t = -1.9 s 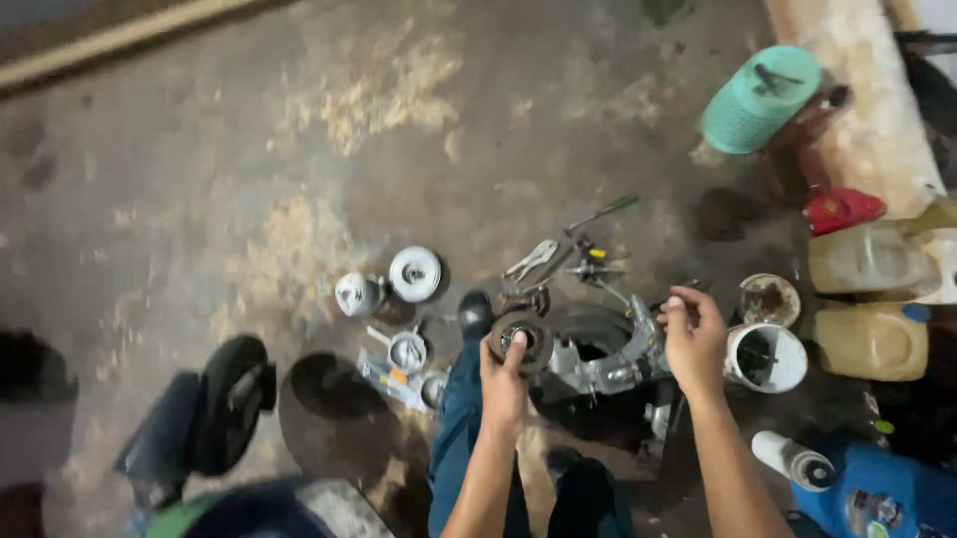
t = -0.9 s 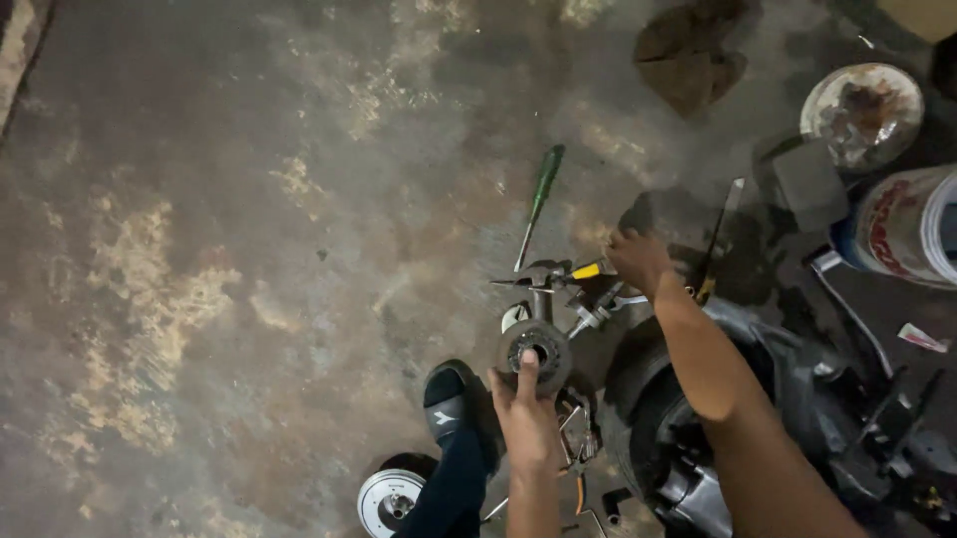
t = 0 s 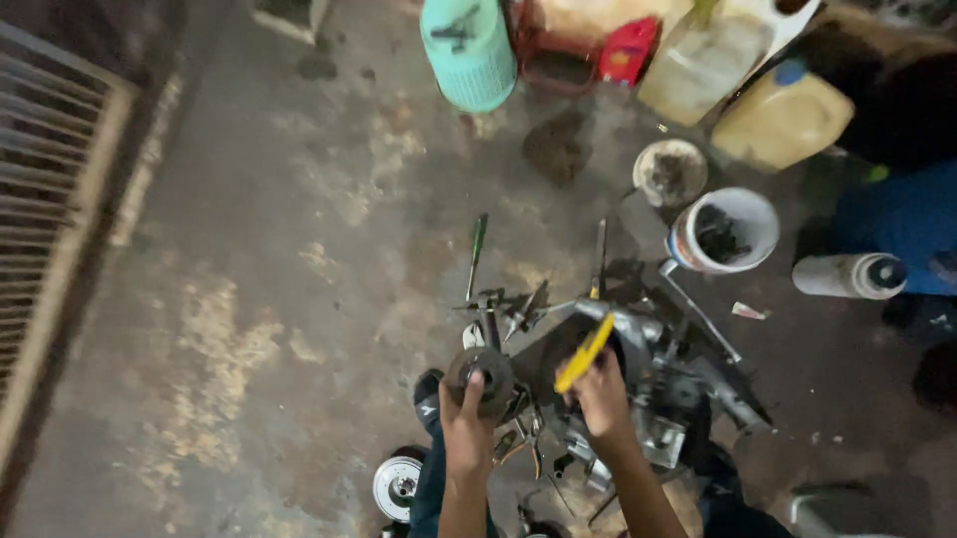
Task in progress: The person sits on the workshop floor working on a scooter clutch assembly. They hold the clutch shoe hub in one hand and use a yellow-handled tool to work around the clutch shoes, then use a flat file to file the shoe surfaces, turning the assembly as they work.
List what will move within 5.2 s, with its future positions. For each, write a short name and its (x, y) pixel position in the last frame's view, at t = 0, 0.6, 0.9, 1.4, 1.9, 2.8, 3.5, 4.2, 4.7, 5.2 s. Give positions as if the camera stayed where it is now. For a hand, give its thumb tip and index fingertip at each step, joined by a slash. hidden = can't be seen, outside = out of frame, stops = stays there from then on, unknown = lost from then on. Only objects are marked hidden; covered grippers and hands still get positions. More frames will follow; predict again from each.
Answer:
round metal clutch assembly with gear: (480, 381) outside outside outside outside outside outside stops
yellow utility knife: (585, 353) (870, 509) outside outside outside outside outside stops
left hand: (475, 379)/(471, 362) outside outside outside outside outside outside stops
right hand: (577, 372)/(584, 351) (867, 531)/(841, 533) outside/(843, 531) outside outside outside outside outside stops

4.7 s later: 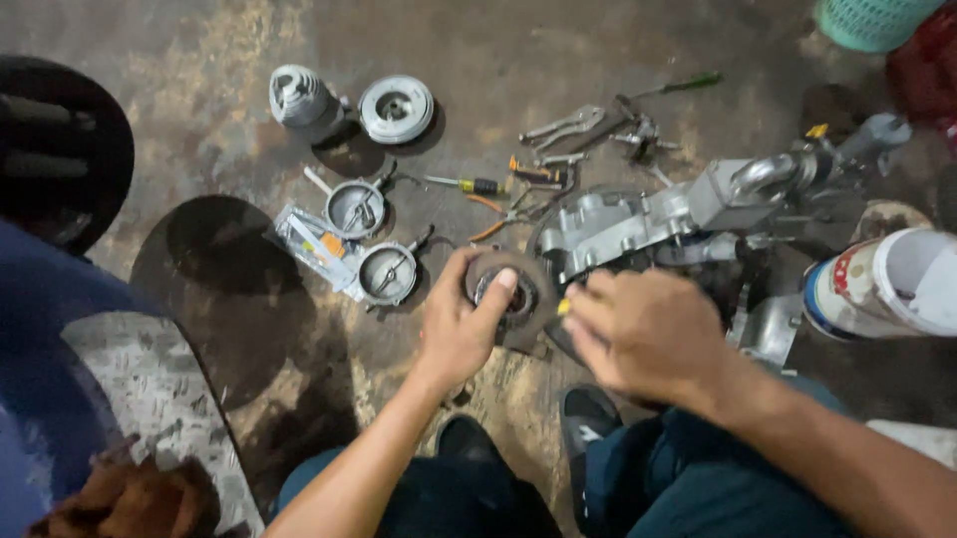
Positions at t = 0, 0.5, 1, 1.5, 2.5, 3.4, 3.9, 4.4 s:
yellow utility knife: (573, 306) (575, 311) (574, 312) (604, 277) (561, 314) (561, 313) (566, 306) (561, 322)
right hand: (574, 323)/(572, 298) (578, 327)/(577, 304) (571, 325)/(573, 304) (598, 292)/(605, 276) (559, 336)/(576, 328) (561, 328)/(573, 325) (562, 320)/(576, 315) (557, 329)/(564, 320)

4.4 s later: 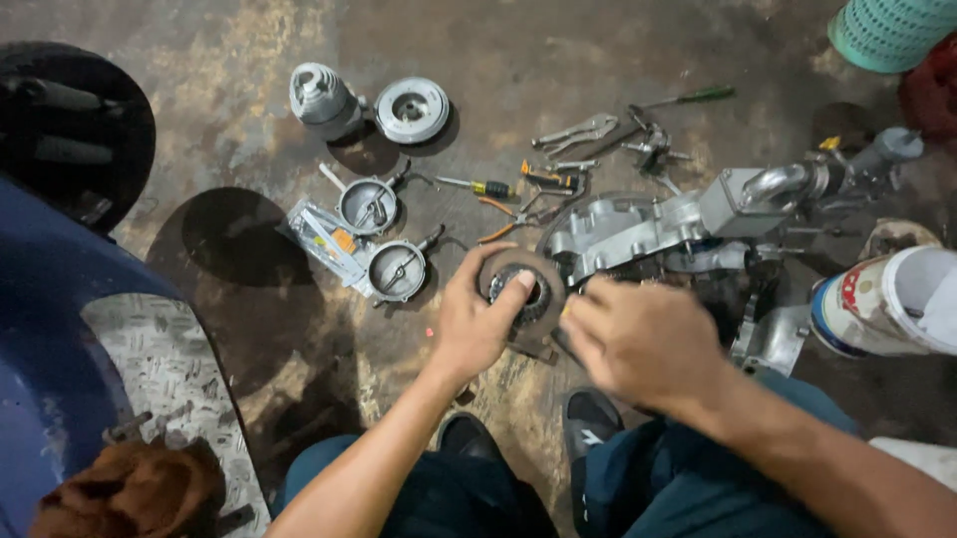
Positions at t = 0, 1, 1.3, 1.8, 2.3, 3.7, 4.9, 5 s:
yellow utility knife: (577, 320) (578, 311) (582, 301) (596, 291) (576, 307) (584, 291) (583, 281) (582, 293)
left hand: (535, 280)/(522, 248) (526, 273)/(510, 243) (532, 279)/(513, 246) (533, 274)/(512, 242) (539, 274)/(523, 256) (537, 283)/(516, 265) stops
right hand: (573, 327)/(580, 318) (575, 321)/(591, 320) (587, 315)/(595, 312) (589, 295)/(604, 298) (573, 313)/(590, 319) (580, 296)/(598, 299) (571, 288)/(602, 296) (572, 302)/(599, 310)

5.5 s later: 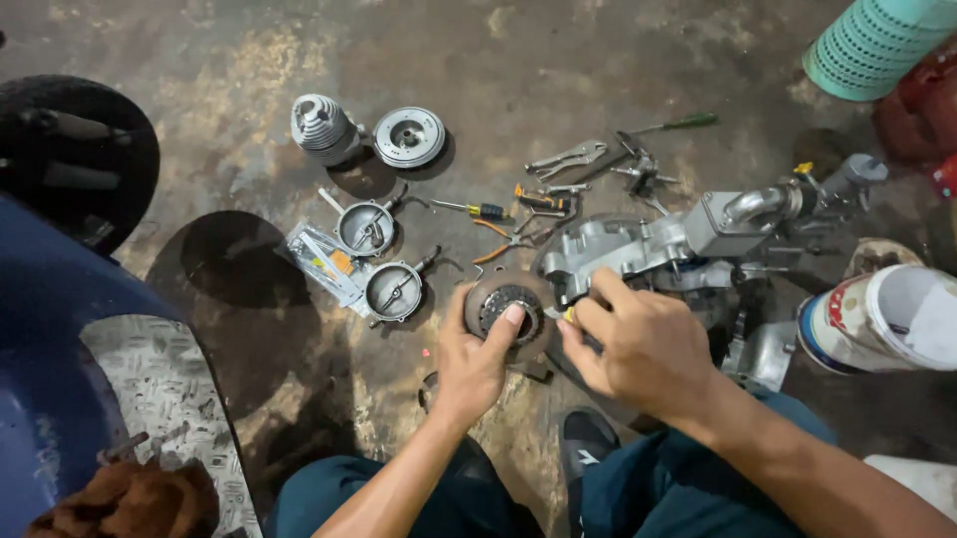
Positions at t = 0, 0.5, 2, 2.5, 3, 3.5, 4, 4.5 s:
round metal clutch assembly with gear: (510, 314) (509, 317) (517, 333) (526, 349) (534, 354) (507, 320) (517, 329) (525, 325)
yellow utility knife: (577, 315) (578, 317) (576, 307) (660, 274) (648, 284) (603, 305) (598, 302) (616, 289)
left hand: (526, 313)/(504, 292) (528, 314)/(510, 294) (542, 333)/(526, 311) (533, 344)/(527, 320) (531, 354)/(520, 320) (517, 323)/(500, 285) (529, 332)/(509, 289) (535, 330)/(517, 280)
right hand: (568, 327)/(592, 332) (570, 324)/(592, 332) (570, 317)/(594, 325) (629, 256)/(648, 265) (623, 277)/(627, 264) (578, 321)/(580, 311) (567, 312)/(583, 309) (581, 313)/(581, 295)

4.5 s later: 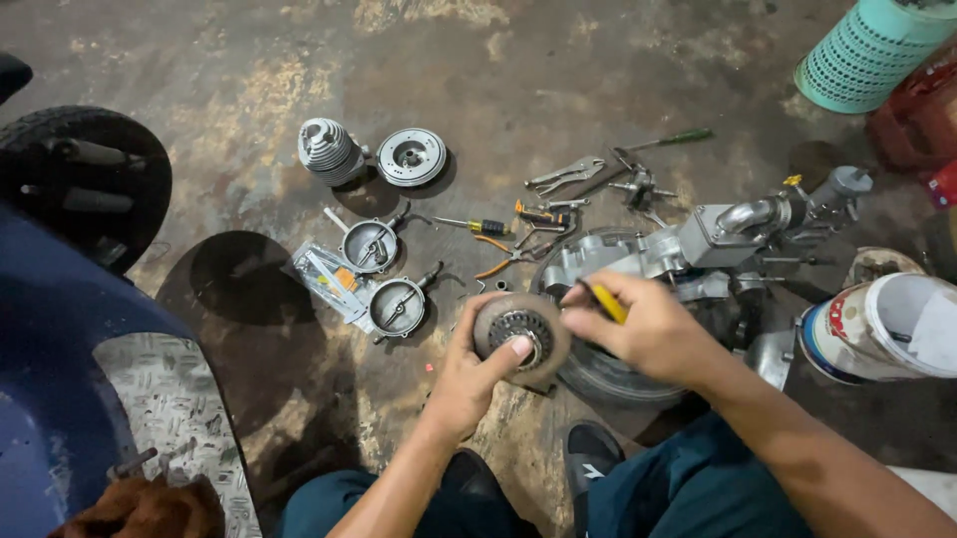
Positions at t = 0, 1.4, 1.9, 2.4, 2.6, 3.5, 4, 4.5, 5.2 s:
round metal clutch assembly with gear: (520, 338) (502, 321) (509, 334) (505, 347) (506, 348) (501, 344) stops
yellow utility knife: (607, 302) (611, 290) (575, 308) (568, 332) (566, 339) (566, 338) (567, 360) (563, 347) (566, 335)
left hand: (529, 342)/(512, 295) (505, 314)/(490, 286) (532, 334)/(507, 294) (525, 333)/(510, 305) (526, 332)/(513, 304) (520, 326)/(507, 302) stops
right hand: (574, 325)/(574, 308) (600, 296)/(604, 276) (565, 316)/(574, 308) (553, 339)/(575, 337) (553, 346)/(575, 345) (554, 347)/(575, 343) (541, 367)/(561, 368) (548, 356)/(574, 356) (554, 345)/(577, 338)

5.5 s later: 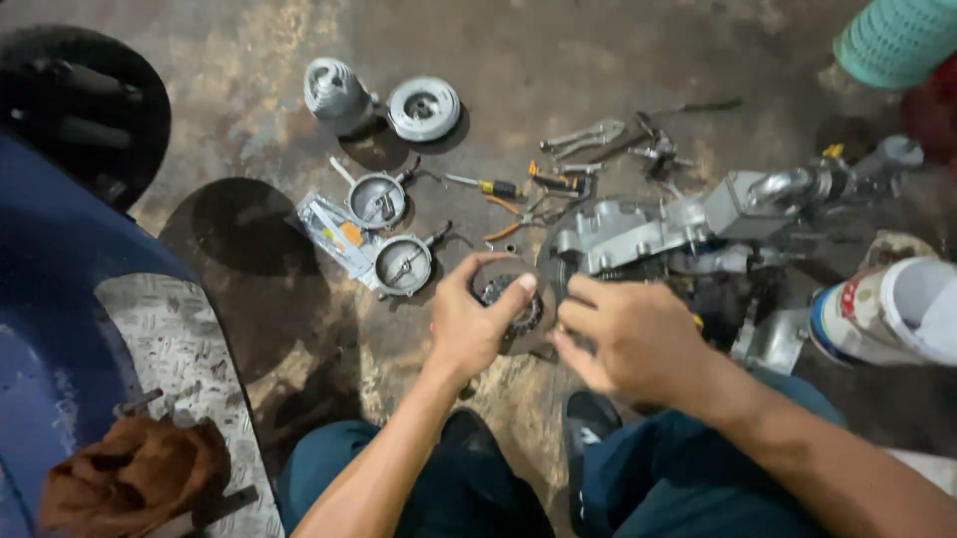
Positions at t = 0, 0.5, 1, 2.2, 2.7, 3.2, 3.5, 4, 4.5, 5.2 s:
round metal clutch assembly with gear: (511, 303) (510, 307) (509, 302) (509, 302) (508, 302) (505, 292) (524, 308) (519, 294) (536, 297) (531, 288)
yellow utility knife: (579, 327) (581, 309) (577, 318) (578, 314) (577, 312) (635, 270) (641, 291) (594, 306) (608, 292) (603, 286)
left hand: (532, 288)/(516, 261) (530, 289)/(512, 265) (526, 285)/(513, 262) (530, 283)/(510, 262) (526, 281)/(509, 260) (511, 275)/(501, 246) (526, 291)/(518, 257) (522, 280)/(507, 247) (550, 305)/(520, 253) (565, 322)/(512, 247)
right hand: (558, 338)/(580, 334) (563, 316)/(591, 315) (561, 325)/(584, 325) (563, 329)/(585, 322) (562, 323)/(587, 318) (600, 276)/(610, 265) (626, 249)/(609, 246) (563, 321)/(568, 289) (572, 258)/(588, 291) (574, 269)/(573, 273)

